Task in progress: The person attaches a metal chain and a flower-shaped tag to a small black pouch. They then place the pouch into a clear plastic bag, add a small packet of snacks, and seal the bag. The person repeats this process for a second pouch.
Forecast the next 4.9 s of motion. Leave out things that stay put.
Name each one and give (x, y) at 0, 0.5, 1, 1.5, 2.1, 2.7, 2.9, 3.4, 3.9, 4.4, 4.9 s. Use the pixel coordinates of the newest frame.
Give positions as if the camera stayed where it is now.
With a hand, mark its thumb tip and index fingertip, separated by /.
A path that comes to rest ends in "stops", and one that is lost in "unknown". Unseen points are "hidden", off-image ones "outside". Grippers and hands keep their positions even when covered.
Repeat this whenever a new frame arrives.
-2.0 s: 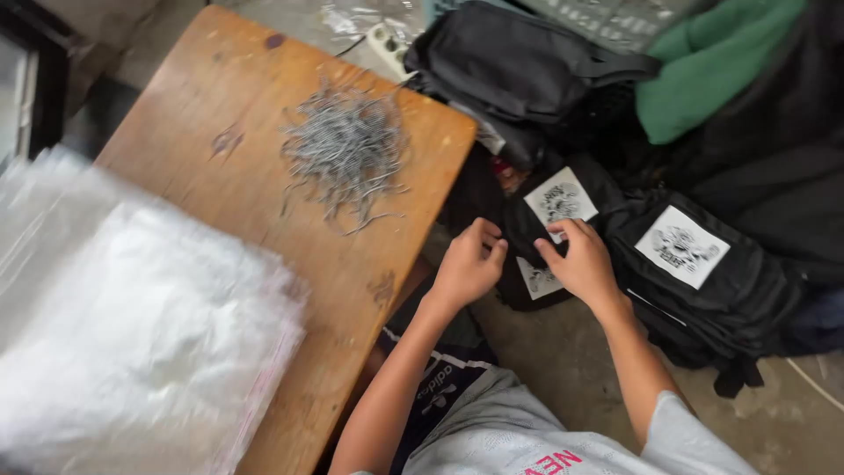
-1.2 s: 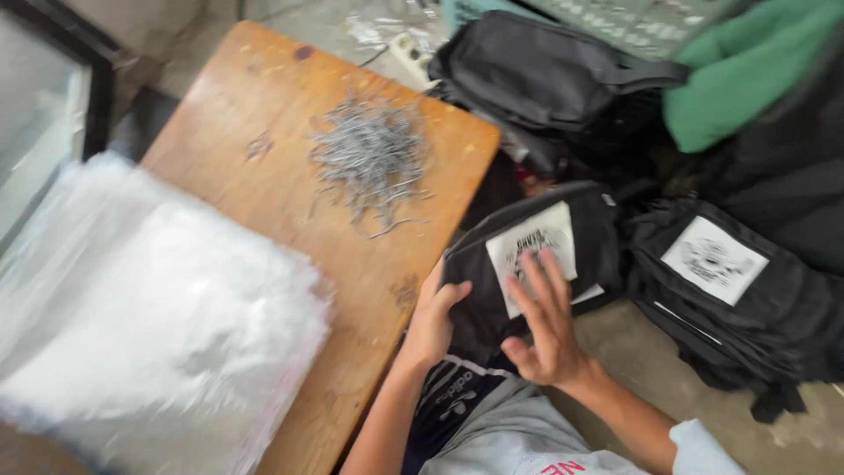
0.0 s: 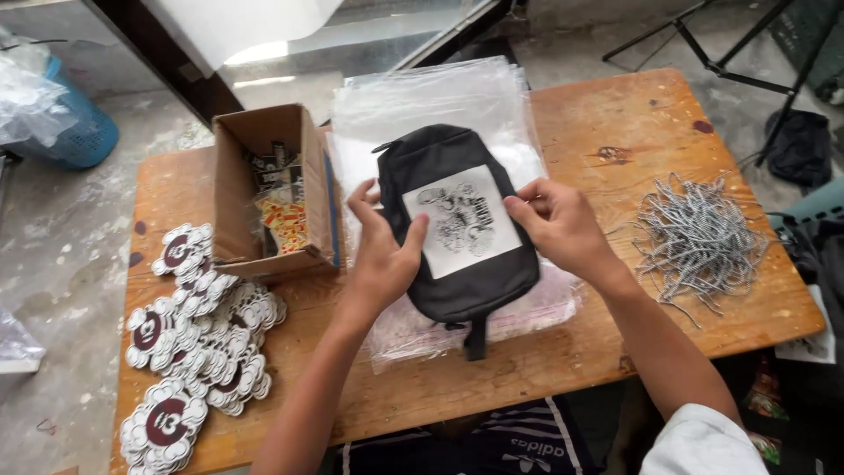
silver braided cord: hidden hidden hidden (618, 194) hidden hidden hidden (335, 263) (488, 172) (463, 238) (461, 244)
flower-shaped maroon and white tag: hidden hidden hidden hidden (124, 452) (149, 433) (131, 441) (330, 298) (428, 206) (447, 233) (447, 230)
left hand: (425, 221)/(375, 183) (494, 272)/(501, 244) (472, 306)/(479, 283) (349, 384)/(360, 361) outside/(331, 474) outside outside (366, 332)/(316, 315) (426, 219)/(424, 213) (434, 238)/(442, 235) (430, 242)/(439, 238)
right hand: (510, 202)/(514, 210) (627, 224)/(620, 217) (619, 224)/(624, 220) (626, 164)/(637, 154) (229, 389)/(214, 373) (215, 434)/(156, 393) (197, 452)/(129, 400) (344, 353)/(349, 284) (492, 192)/(477, 180) (472, 230)/(464, 221) (467, 243)/(465, 248)

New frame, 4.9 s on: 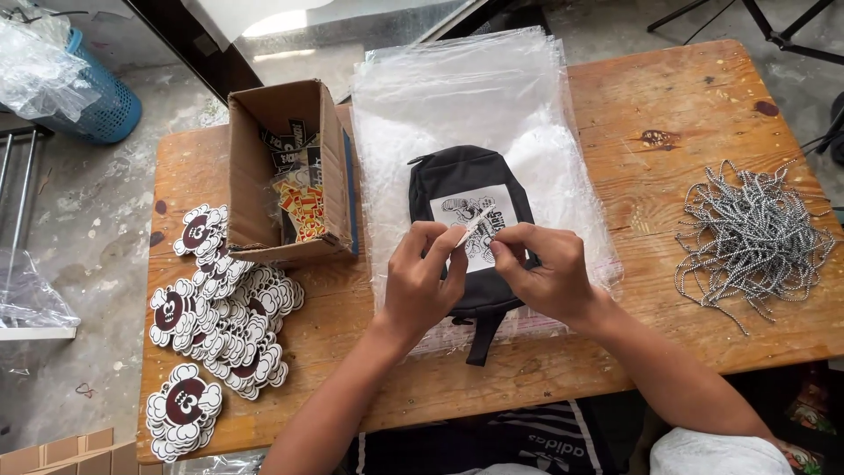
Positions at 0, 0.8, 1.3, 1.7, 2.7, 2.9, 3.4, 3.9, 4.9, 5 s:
silver braided cord: (488, 240) (478, 237) (517, 226) (584, 196) hidden hidden (487, 269) (492, 262) (482, 254) (481, 253)
flower-shaped maroon and white tag: (475, 227) (469, 245) (492, 249) (506, 270) (535, 313) (532, 313) (522, 302) (516, 306) stops
left hand: (454, 237)/(465, 234) (456, 236)/(473, 233) (473, 250)/(490, 246) (464, 324)/(503, 315) (481, 296)/(477, 314) (485, 300)/(485, 315) (468, 279)/(461, 292) (489, 267)/(484, 264) (480, 253)/(480, 250) (479, 254)/(479, 253)
right hand: (494, 240)/(492, 245) (492, 237)/(476, 228) (539, 201)/(526, 200) (589, 201)/(587, 199) (506, 297)/(524, 299) (501, 295)/(521, 302) (512, 256)/(511, 265) (511, 262)/(494, 259) (486, 255)/(479, 248) (482, 261)/(475, 249)

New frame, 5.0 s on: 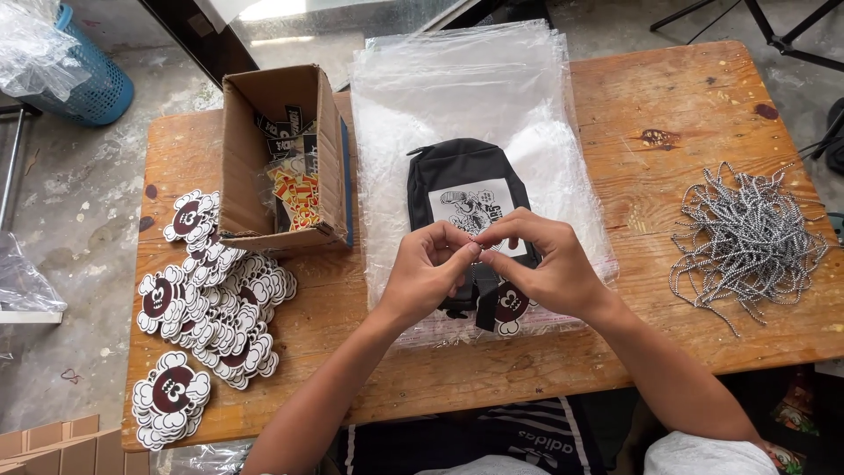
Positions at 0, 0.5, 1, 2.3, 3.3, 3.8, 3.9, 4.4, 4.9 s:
flower-shaped maroon and white tag: (510, 302) (510, 307) (504, 306) (502, 303) (496, 310) (495, 311) (496, 310) (501, 302) (500, 296)
right hand: (480, 255)/(473, 242) (492, 266)/(492, 269) (489, 249)/(490, 255) (488, 259)/(483, 250) (488, 254)/(484, 254) (484, 258)/(483, 254) (482, 259)/(481, 255) (496, 245)/(491, 246) (498, 244)/(493, 257)

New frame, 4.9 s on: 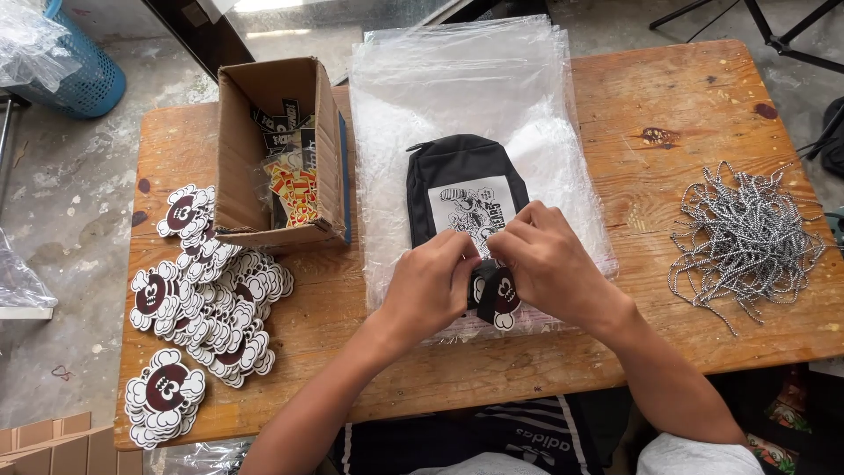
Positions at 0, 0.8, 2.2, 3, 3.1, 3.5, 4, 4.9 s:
black pouch with white printed patch: (471, 214) (471, 214) (571, 295) (587, 399) (574, 410) (577, 326) (532, 192) (517, 183)
silver braided cord: (483, 255) (482, 271) (589, 379) outside outside (593, 396) (533, 230) hidden
flower-shaped maroon and white tag: (501, 296) (508, 298) (582, 312) (621, 411) (604, 417) (574, 323) (531, 182) (511, 181)
clear plastic bag: (468, 127) (468, 127) (468, 127) (477, 189) (476, 192) (481, 190) (499, 206) (483, 193)
left hand: (477, 258)/(473, 260) (464, 276)/(458, 277) (486, 264)/(462, 300) (465, 284)/(456, 290) (475, 276)/(468, 280) (501, 289)/(498, 285) (520, 312)/(511, 314) (403, 330)/(402, 291)
right hand: (499, 243)/(494, 255) (514, 297)/(517, 292) (610, 353)/(606, 323) (691, 448)/(669, 397) (675, 457)/(649, 401) (634, 367)/(623, 329) (574, 227)/(569, 187) (568, 241)/(553, 224)

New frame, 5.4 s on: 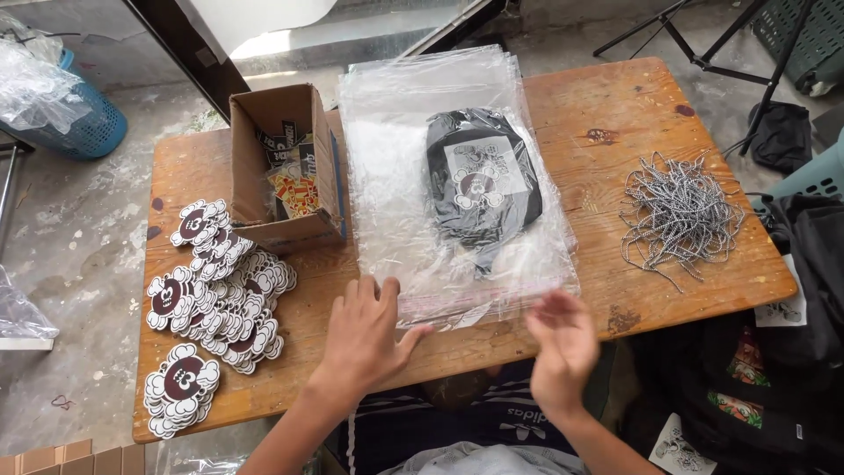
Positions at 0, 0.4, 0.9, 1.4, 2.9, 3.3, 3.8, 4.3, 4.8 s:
small black packet with white lettering: hidden hidden hidden hidden (495, 182) (488, 289) (486, 151) (476, 157) (476, 157)
left hand: (430, 328)/(393, 292) (480, 240)/(461, 186) (418, 227)/(421, 198) (330, 233)/(309, 205) (456, 302)/(465, 253) (469, 245)/(470, 227) (467, 248)/(475, 242) (395, 307)/(421, 268) (385, 306)/(422, 274)
right hand: (531, 318)/(552, 293) (480, 221)/(492, 174) (472, 207)/(478, 170) (279, 145)/(280, 150) (517, 168)/(523, 155) (528, 313)/(507, 282) (468, 208)/(494, 160) (505, 320)/(524, 267) (570, 263)/(546, 255)

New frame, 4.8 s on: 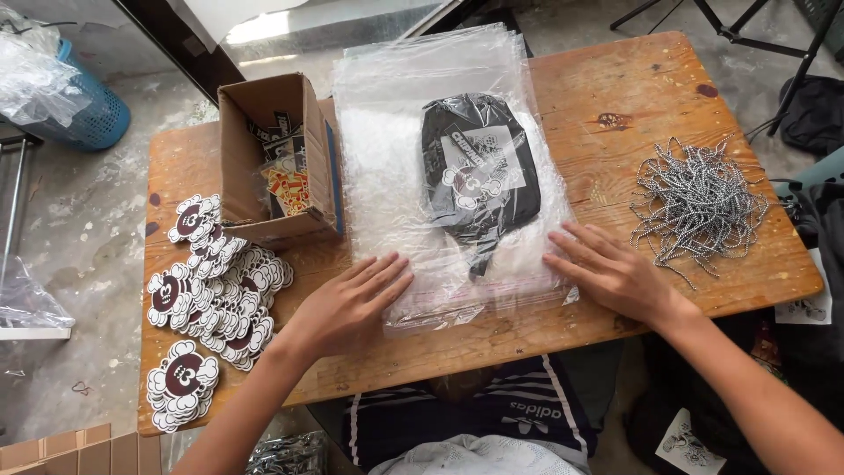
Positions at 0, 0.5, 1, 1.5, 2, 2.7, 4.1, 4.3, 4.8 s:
black pouch with white printed patch: (480, 166) (480, 166) (480, 166) (480, 166) (480, 166) (507, 149) outside outside outside
clear plastic bag: (448, 179) (447, 171) (445, 155) (446, 148) (445, 150) (444, 112) outside outside outside
left hand: (376, 310)/(413, 278) (375, 285)/(402, 276) (373, 215)/(386, 246) (379, 220)/(368, 207) (439, 251)/(474, 215) (383, 217)/(344, 173) outside outside outside
right hand: (571, 265)/(545, 257) (567, 244)/(545, 249) (551, 182)/(549, 209) (544, 184)/(544, 210) (543, 185)/(543, 212) (524, 169)/(540, 144) outside outside outside

